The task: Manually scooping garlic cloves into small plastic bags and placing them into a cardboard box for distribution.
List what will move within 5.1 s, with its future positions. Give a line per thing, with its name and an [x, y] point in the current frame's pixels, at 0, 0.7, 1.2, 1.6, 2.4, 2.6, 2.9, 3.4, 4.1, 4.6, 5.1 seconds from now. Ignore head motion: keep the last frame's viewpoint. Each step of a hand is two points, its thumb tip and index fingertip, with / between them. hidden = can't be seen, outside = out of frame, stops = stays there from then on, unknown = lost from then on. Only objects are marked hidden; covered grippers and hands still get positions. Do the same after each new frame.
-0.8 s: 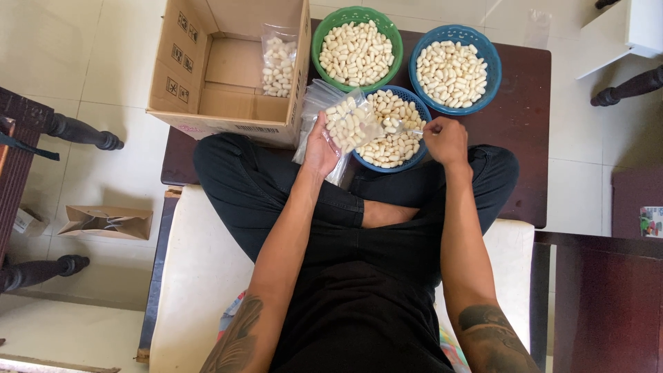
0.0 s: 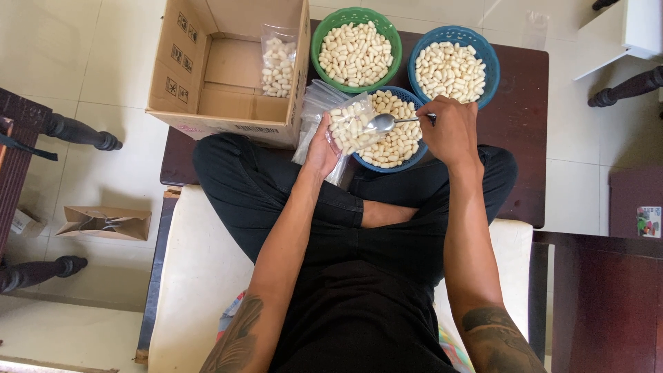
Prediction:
metal spoon: [399, 121] [396, 139] [407, 118] [387, 118] [411, 141] stops
clear plastic bag of garlic cloves: [351, 125] [345, 125] [353, 129] [359, 136] [354, 126] [356, 128] [373, 137] [378, 141] [376, 150] stops
left hand: [326, 108]/[346, 110] [315, 110]/[336, 109] [326, 111]/[341, 112] [353, 131]/[350, 118] [348, 126]/[348, 115] [349, 127]/[350, 117] [360, 139]/[354, 121] [373, 150]/[367, 134] [378, 156]/[374, 141] stops
right hand: [425, 117]/[417, 116] [408, 139]/[405, 137] [429, 120]/[426, 119] [410, 116]/[403, 114] [374, 140]/[379, 121] [361, 142]/[374, 124] [373, 146]/[381, 129] [379, 156]/[385, 147] [379, 156]/[385, 145] [382, 154]/[388, 145] [376, 146]/[380, 135]

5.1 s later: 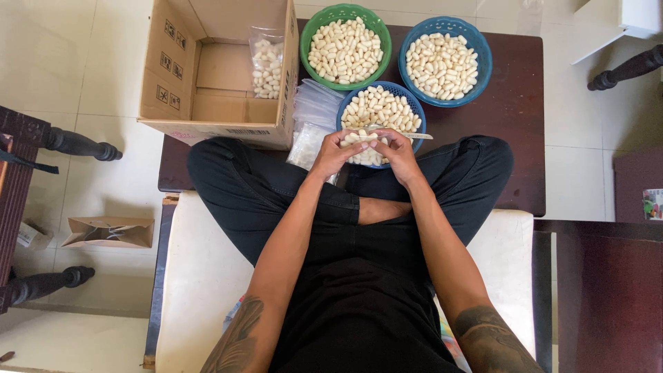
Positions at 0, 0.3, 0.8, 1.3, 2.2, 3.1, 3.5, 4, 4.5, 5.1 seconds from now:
clear plastic bag of garlic cloves: [364, 147] [362, 148] [363, 149] [351, 137] [247, 77] [254, 82] stops
empty clear zip bag: hidden hidden hidden hidden hidden [303, 107] [311, 153] [359, 151] [343, 151] [350, 150]
left hand: [371, 147]/[366, 135] [370, 144]/[365, 134] [366, 142]/[364, 132] [349, 125]/[347, 113] [234, 63]/[238, 72] [253, 38]/[258, 38] [303, 142]/[305, 140] [348, 145]/[345, 127] [309, 132]/[324, 125] [325, 136]/[336, 126]
right hand: [368, 141]/[371, 130] [368, 142]/[372, 132] [366, 143]/[369, 133] [361, 124]/[360, 121] [263, 54]/[265, 61] [315, 100]/[314, 101] [308, 152]/[310, 145] [374, 167]/[375, 165] [364, 169]/[368, 159] [351, 178]/[358, 159]

